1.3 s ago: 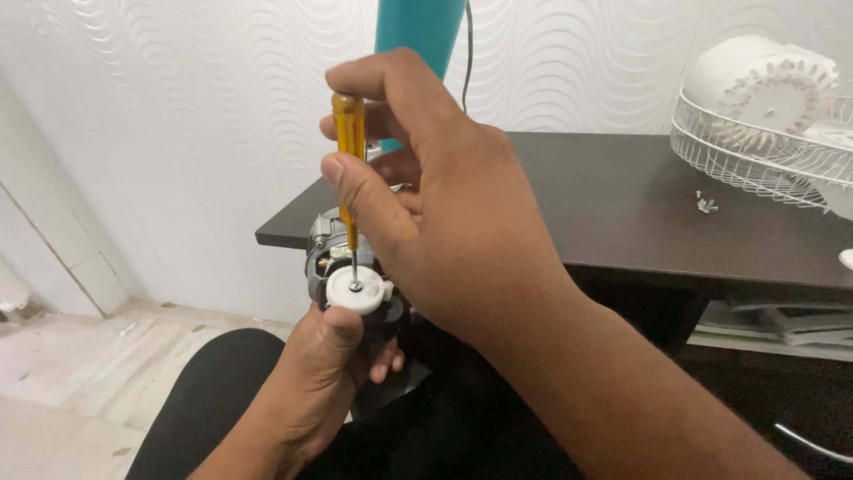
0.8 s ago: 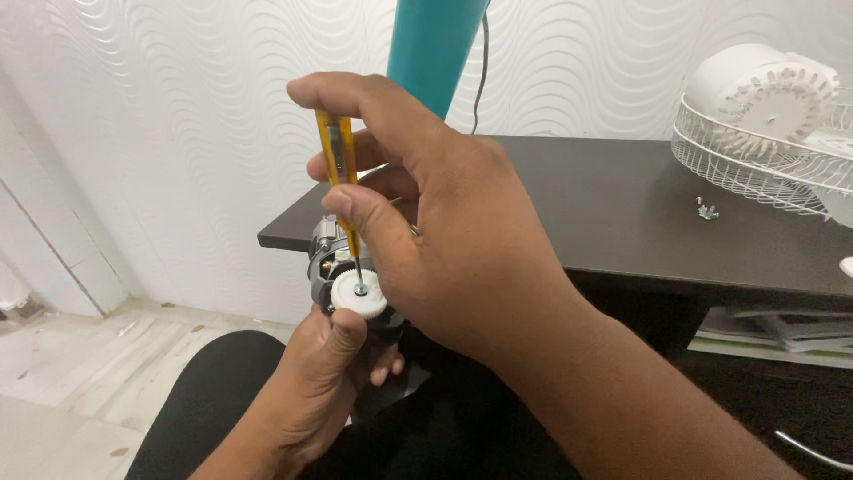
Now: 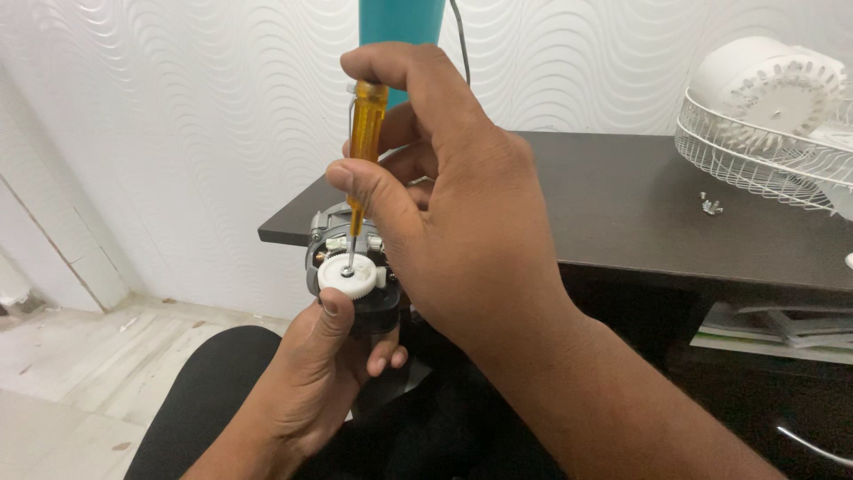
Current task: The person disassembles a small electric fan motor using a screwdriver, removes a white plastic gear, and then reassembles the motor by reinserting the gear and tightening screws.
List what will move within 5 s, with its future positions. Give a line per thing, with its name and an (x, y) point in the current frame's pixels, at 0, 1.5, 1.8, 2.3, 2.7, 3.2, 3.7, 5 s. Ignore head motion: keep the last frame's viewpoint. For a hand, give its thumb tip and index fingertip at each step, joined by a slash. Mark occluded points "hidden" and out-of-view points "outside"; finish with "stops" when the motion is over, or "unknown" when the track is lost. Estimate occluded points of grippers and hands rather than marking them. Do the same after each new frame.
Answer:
yellow screwdriver: (363, 157) (337, 154) (323, 152) (315, 161) (317, 159) (338, 157) (322, 162) (327, 154)
right hand: (328, 163)/(350, 62) (305, 169)/(312, 91) (295, 153)/(283, 55) (301, 167)/(276, 88) (303, 171)/(290, 97) (303, 176)/(299, 96) (298, 175)/(291, 94) (287, 179)/(275, 96)

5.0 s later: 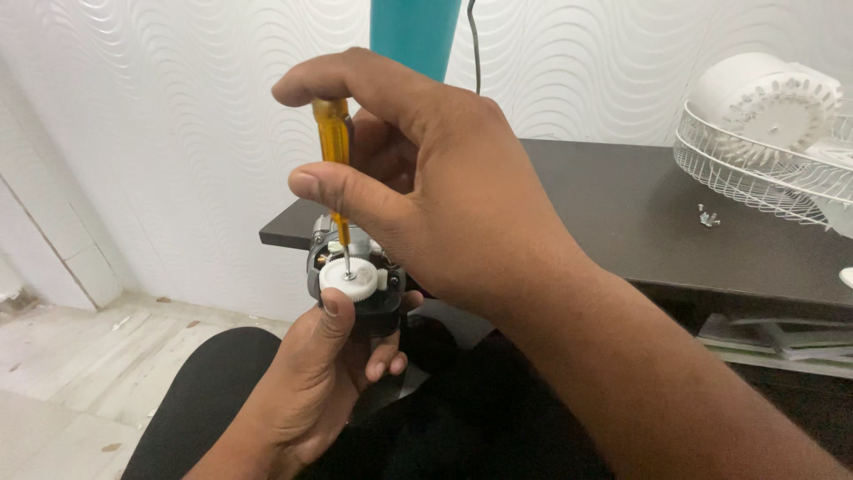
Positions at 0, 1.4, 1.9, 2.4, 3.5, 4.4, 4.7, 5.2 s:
yellow screwdriver: (337, 163) (372, 197) (346, 257) (346, 249) (488, 133) hidden hidden hidden
teal table fan with exposed motor: (353, 269) (356, 266) (353, 266) (350, 265) (381, 215) (364, 217) stops
left hand: (325, 283)/(412, 305) (320, 281)/(407, 301) (320, 278)/(401, 296) (313, 280)/(397, 292) (384, 194)/(415, 281) (412, 237)/(396, 277) (417, 240)/(387, 281) (409, 240)/(386, 275)
right hand: (298, 187)/(287, 105) (375, 227)/(362, 209) (369, 225)/(393, 225) (357, 231)/(419, 236) (468, 114)/(449, 127) (448, 138)/(446, 167) (444, 139)/(441, 171) (487, 159)/(485, 199)

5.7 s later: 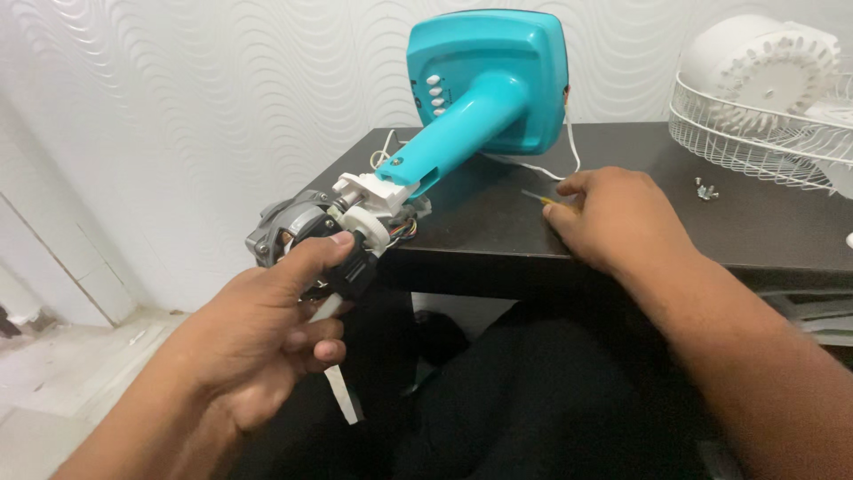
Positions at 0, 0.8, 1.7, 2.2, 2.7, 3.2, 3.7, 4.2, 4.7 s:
yellow screwdriver: (553, 203) (572, 221) stops
teal table fan with exposed motor: (327, 233) (326, 231) (325, 231) (314, 252) (306, 270) (291, 299) (305, 305) (297, 295) (298, 298)
left hand: (346, 235)/(351, 271) (346, 237)/(350, 267) (344, 235)/(351, 273) (320, 267)/(314, 312) (277, 310)/(319, 303) (227, 344)/(324, 305) (253, 341)/(310, 321) (255, 340)/(311, 314) (257, 339)/(311, 313)
right hand: (549, 208)/(565, 187) (707, 199)/(723, 189) (711, 165)/(723, 166) (729, 140)/(749, 140) (619, 128)/(620, 133) (315, 237)/(303, 238) (304, 298)/(299, 306) (301, 311)/(296, 311) (298, 313)/(307, 317)

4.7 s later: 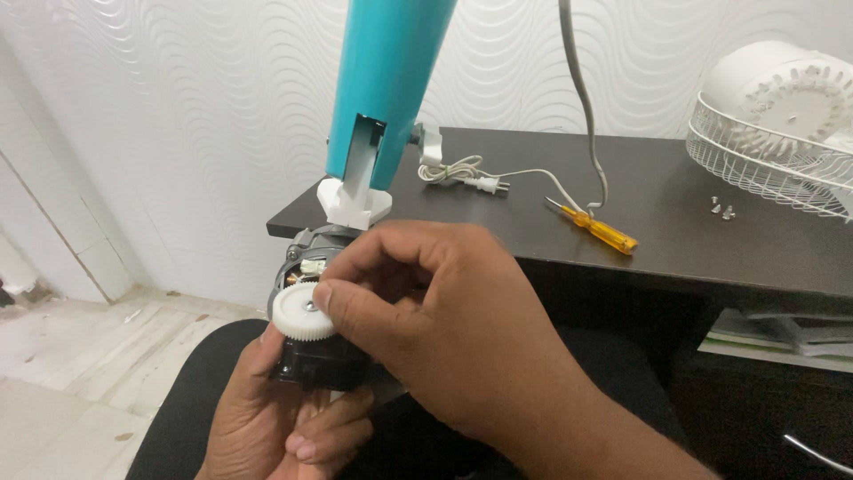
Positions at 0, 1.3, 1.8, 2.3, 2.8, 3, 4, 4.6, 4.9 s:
teal table fan with exposed motor: (320, 287) (316, 278) (315, 275) (120, 133) (162, 81) (152, 76) (153, 180) (290, 249) (335, 263)
left hand: (278, 323)/(331, 303) (255, 318)/(345, 301) (286, 305)/(336, 295) (189, 206)/(173, 184) (160, 141)/(122, 79) (166, 156)/(139, 86) (165, 180)/(150, 200) (242, 233)/(264, 269) (297, 253)/(342, 278)
right hand: (331, 300)/(336, 305) (432, 283)/(410, 298) (402, 198)/(354, 232) (313, 132)/(260, 139) (256, 147)/(203, 152) (249, 157)/(198, 161) (358, 290)/(352, 273) (417, 245)/(403, 261) (398, 217)/(388, 228)

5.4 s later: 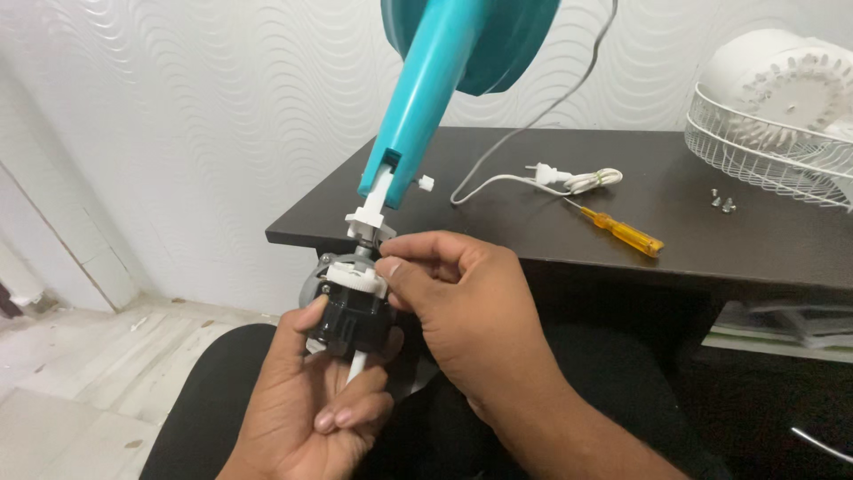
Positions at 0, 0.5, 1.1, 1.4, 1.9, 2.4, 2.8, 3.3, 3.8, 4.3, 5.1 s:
teal table fan with exposed motor: (349, 291) (353, 308) (358, 317) (358, 319) (358, 322) stops
left hand: (323, 299)/(369, 300) (336, 314)/(370, 311) (346, 323)/(377, 319) (342, 326)/(379, 319) stops
right hand: (382, 266)/(377, 257) (375, 287)/(375, 275) (371, 301)/(376, 300) (374, 307)/(374, 300) (365, 303)/(379, 314) (370, 311)/(370, 311) (369, 310)/(377, 311) (361, 302)/(385, 316) (366, 312)/(381, 318) (374, 312)/(371, 315) (592, 230)/(616, 207)

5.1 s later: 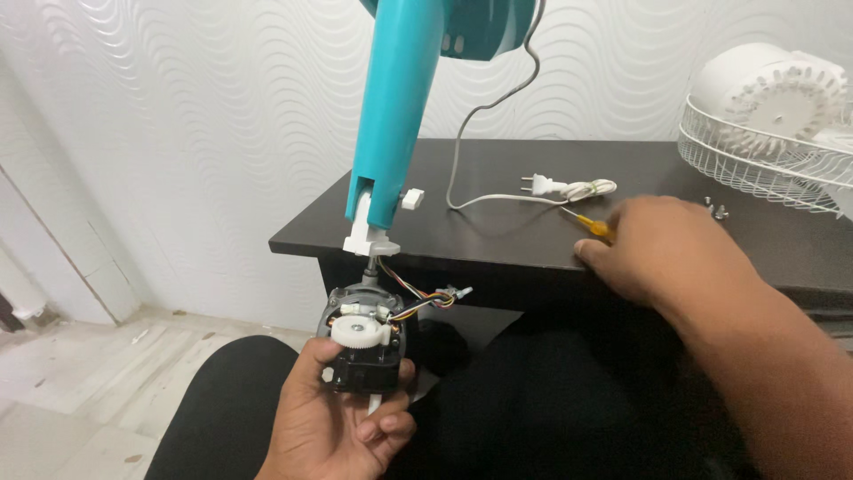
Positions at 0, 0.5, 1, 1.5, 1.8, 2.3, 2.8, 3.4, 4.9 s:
yellow screwdriver: (600, 229) (495, 215) (386, 222) (389, 217) (388, 219) (386, 217) (380, 222) stops
right hand: (586, 235)/(610, 212) (525, 213)/(530, 189) (396, 205)/(395, 165) (393, 206)/(397, 154) (388, 209)/(392, 157) (384, 208)/(392, 156) (368, 209)/(374, 156) (355, 224)/(373, 167) (351, 225)/(350, 161)

